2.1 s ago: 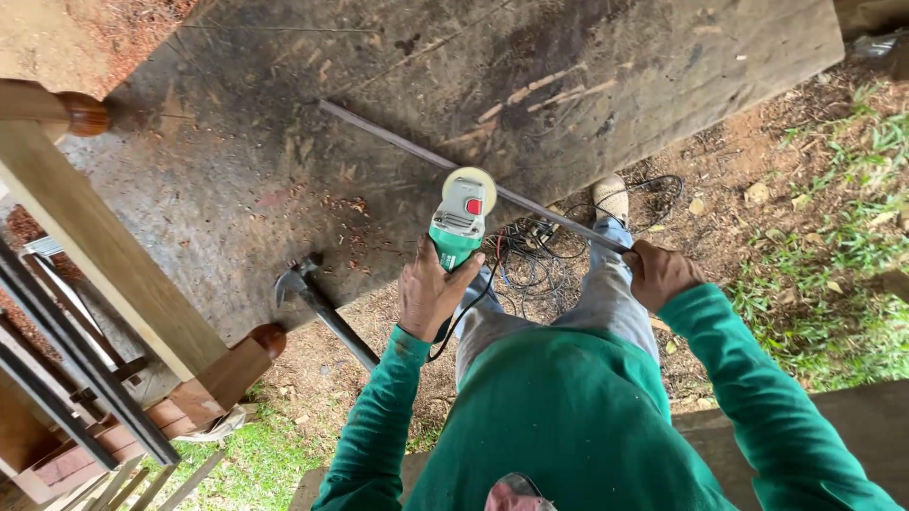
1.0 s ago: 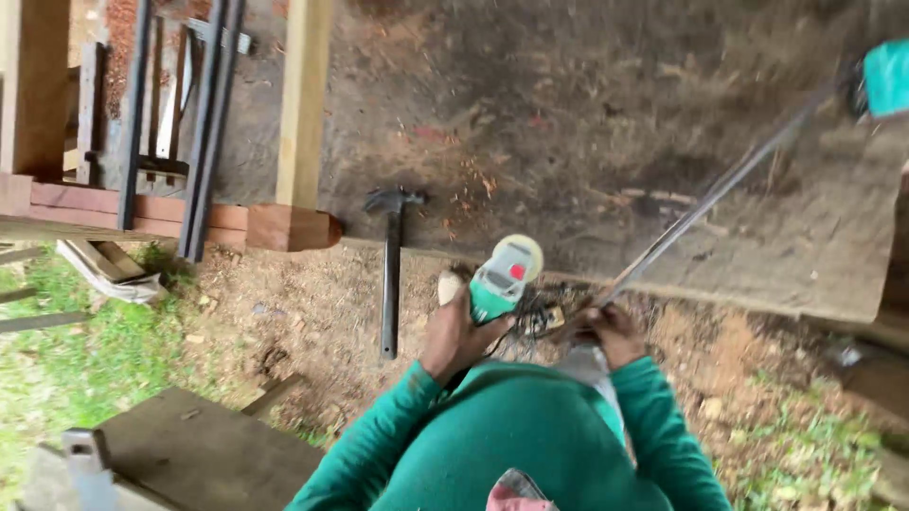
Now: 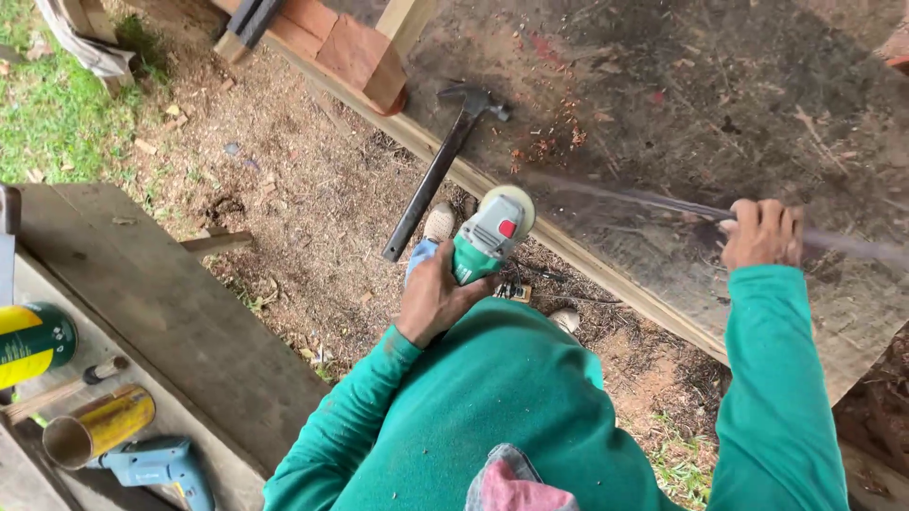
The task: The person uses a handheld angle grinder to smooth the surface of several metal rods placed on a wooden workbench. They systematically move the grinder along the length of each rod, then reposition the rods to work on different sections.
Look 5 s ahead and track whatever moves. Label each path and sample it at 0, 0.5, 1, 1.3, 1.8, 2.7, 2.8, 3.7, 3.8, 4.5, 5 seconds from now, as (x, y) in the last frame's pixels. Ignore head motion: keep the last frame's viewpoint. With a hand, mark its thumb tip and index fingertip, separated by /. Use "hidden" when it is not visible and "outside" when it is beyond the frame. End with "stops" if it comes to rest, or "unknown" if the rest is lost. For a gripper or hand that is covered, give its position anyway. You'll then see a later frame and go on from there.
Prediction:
green angle grinder: (489, 238) (602, 276) (700, 337) (697, 327) (694, 344) (691, 322) (691, 305) (690, 364) (693, 389) (700, 332) (714, 295)
long thin dark rod: (717, 216) (675, 272) (698, 341) (685, 343) (685, 376) (671, 361) (672, 357) (677, 365) (672, 381) stops
left hand: (497, 281)/(464, 257) (612, 323)/(589, 283) (691, 376)/(672, 333) (683, 363)/(662, 318) (677, 378)/(664, 331) (677, 358)/(662, 311) (678, 341)/(657, 295) (670, 395)/(659, 345) (671, 418)/(659, 370) (683, 366)/(667, 317) (699, 332)/(686, 289)
right hand: (734, 227)/(740, 220) (680, 373)/(682, 353) (699, 446)/(698, 433) (692, 447)/(681, 446) (691, 448)/(681, 446) (678, 447)/(667, 446) (678, 449)/(667, 446) (680, 452)/(670, 450) (678, 459)/(667, 456) (677, 465)/(656, 471) (677, 469)/(662, 469)

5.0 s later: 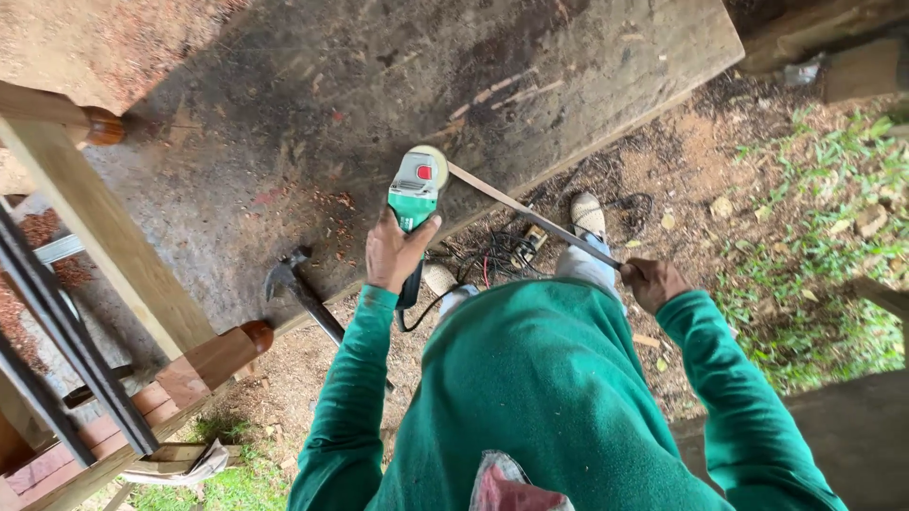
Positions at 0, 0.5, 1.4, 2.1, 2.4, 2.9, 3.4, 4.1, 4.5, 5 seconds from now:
green angle grinder: (415, 192) (513, 238) (446, 207) (444, 200) (492, 226) (466, 210) (410, 182) (521, 241) (450, 214) (418, 180)
left hand: (437, 220)/(407, 208) (520, 273)/(489, 247) (465, 239)/(431, 223) (462, 234)/(426, 221) (503, 264)/(470, 240) (482, 246)/(449, 224) (432, 211)/(403, 204) (523, 278)/(492, 249) (469, 246)/(438, 228) (440, 209)/(411, 196)

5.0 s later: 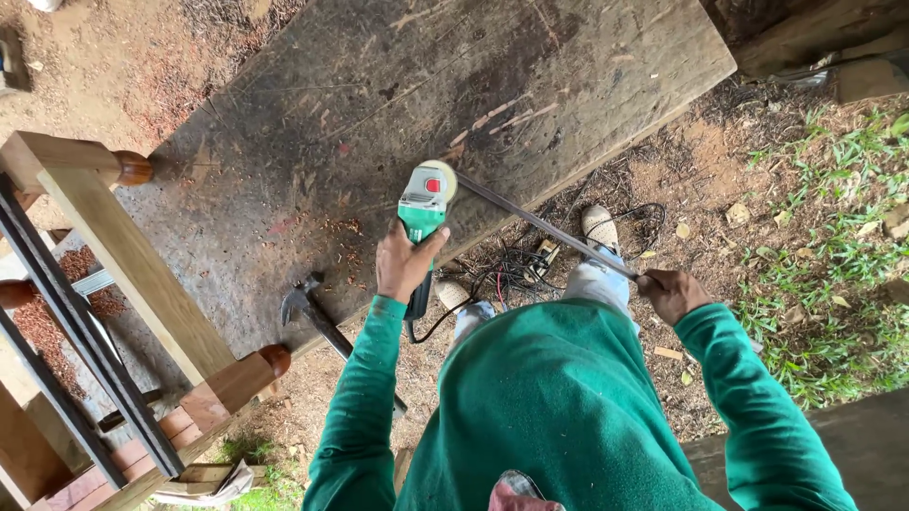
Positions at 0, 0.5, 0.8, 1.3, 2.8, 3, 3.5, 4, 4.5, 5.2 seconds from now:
green angle grinder: (423, 204) (471, 223) (518, 249) (430, 205) (434, 207) (448, 212) (516, 244) (481, 223) (396, 213) (426, 258)
long thin dark rod: (557, 233) (557, 232) (559, 234) (564, 240) (573, 239) (570, 237) (574, 238) (585, 245) (574, 228) (538, 197)
left hand: (446, 232)/(418, 220) (487, 257)/(453, 239) (525, 284)/(492, 261) (449, 233)/(425, 224) (456, 236)/(428, 223) (468, 242)/(438, 228) (526, 281)/(493, 254) (496, 257)/(464, 237) (423, 238)/(405, 229) (451, 283)/(430, 270)
right hand: (641, 280)/(641, 291) (643, 278)/(645, 296) (643, 279)/(645, 290) (643, 280)/(646, 298) (658, 280)/(656, 288) (657, 279)/(657, 292) (658, 280)/(658, 297) (660, 283)/(660, 298) (658, 290)/(654, 295) (626, 265)/(630, 261)

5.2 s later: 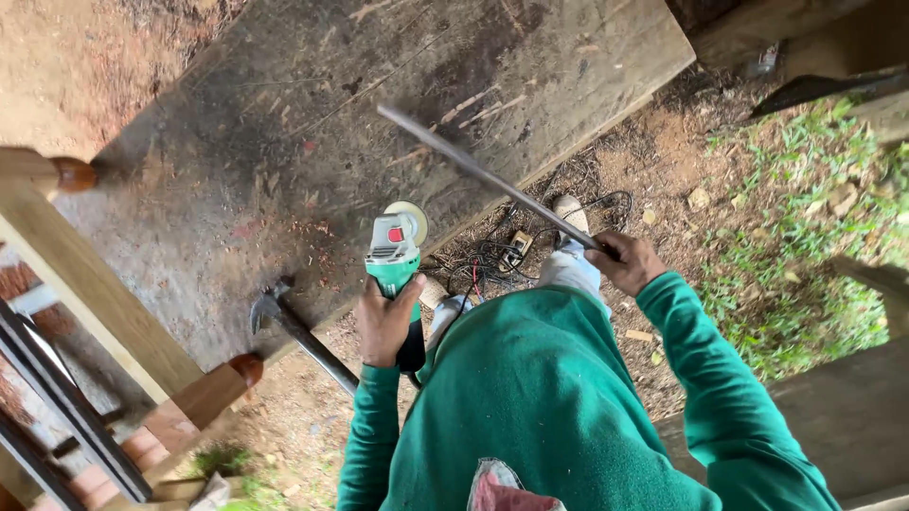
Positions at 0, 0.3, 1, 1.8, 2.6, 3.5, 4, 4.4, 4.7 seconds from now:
green angle grinder: (393, 253) (391, 288) (327, 362) (315, 354) (288, 283) (335, 215) (352, 214) (388, 221) (357, 215)
long thin dark rod: (504, 189) (493, 102) (489, 89) stops
long thin dark rod: (57, 403) (57, 403) (57, 403) (119, 274) (387, 105) (488, 213) (495, 216) (478, 210) (479, 213)
long thin dark rod: (70, 395) (70, 395) (70, 395) (143, 253) (399, 83) (448, 99) stops
left hand: (420, 277)/(398, 265) (416, 315)/(392, 298) (353, 395)/(333, 377) (336, 378)/(323, 364) (318, 306)/(309, 295) (359, 237)/(333, 237) (376, 238)/(350, 235) (410, 250)/(380, 243) (382, 240)/(356, 235)
right hand: (591, 253)/(594, 249) (575, 212)/(579, 195) (84, 438)/(90, 399) (74, 281)/(97, 283) (458, 179)/(468, 151) (582, 245)/(591, 250) stops

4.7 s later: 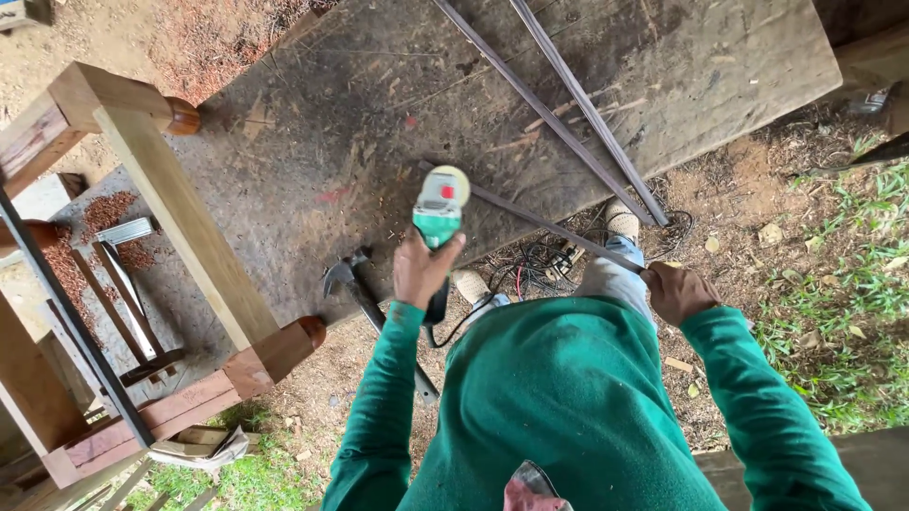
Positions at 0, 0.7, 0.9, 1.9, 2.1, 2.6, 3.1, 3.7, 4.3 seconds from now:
green angle grinder: (439, 210) (454, 214) (474, 224) (435, 207) (446, 211) (501, 241) (431, 212) (466, 219) (507, 240)
long thin dark rod: (547, 224) (540, 217) (541, 216) (521, 207) (517, 205) (524, 211) (514, 202) (468, 179) (473, 183)
left hand: (461, 238)/(433, 228) (472, 244)/(441, 233) (490, 256)/(457, 241) (455, 235)/(430, 222) (463, 242)/(438, 229) (510, 274)/(477, 250) (453, 240)/(427, 230) (482, 250)/(451, 238) (518, 274)/(485, 250)
right hand: (645, 275)/(648, 279) (630, 265)/(636, 269) (631, 265)/(634, 267) (580, 237)/(587, 241) (579, 236)/(585, 241) (579, 239)/(582, 245) (585, 244)/(603, 237) (583, 237)/(589, 249) (582, 238)/(587, 248)

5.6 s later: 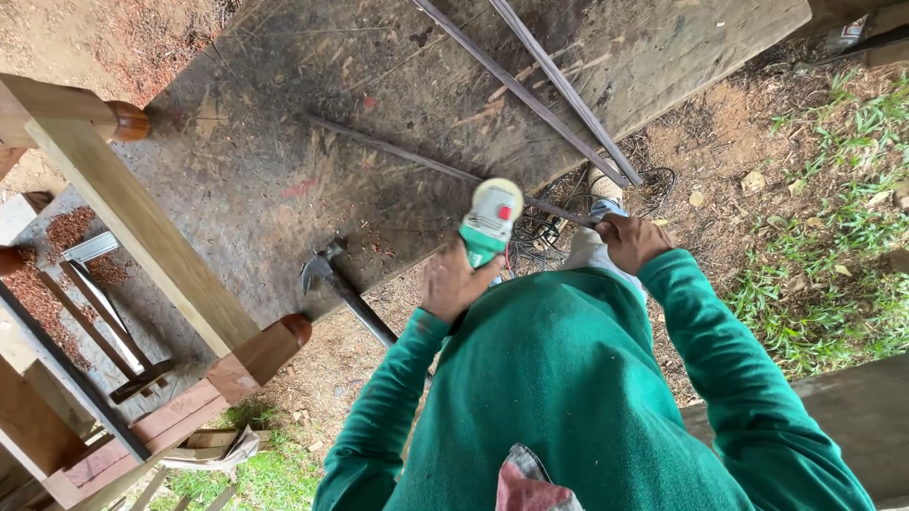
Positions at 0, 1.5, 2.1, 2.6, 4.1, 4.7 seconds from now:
green angle grinder: (489, 226) (327, 170) (400, 193) (464, 214) (364, 303) (350, 311)
long thin dark rod: (457, 173) (498, 194) (506, 196) (501, 190) (593, 136) (497, 151)
left hand: (501, 260)/(464, 238) (355, 187)/(337, 182) (421, 220)/(393, 213) (482, 248)/(444, 229) (395, 325)/(377, 311) (378, 331)/(361, 319)
right hand: (602, 228)/(601, 232) (629, 242)/(631, 249) (626, 244)/(626, 248) (621, 241)/(622, 248) (497, 177)/(499, 171) (639, 172)/(656, 138)

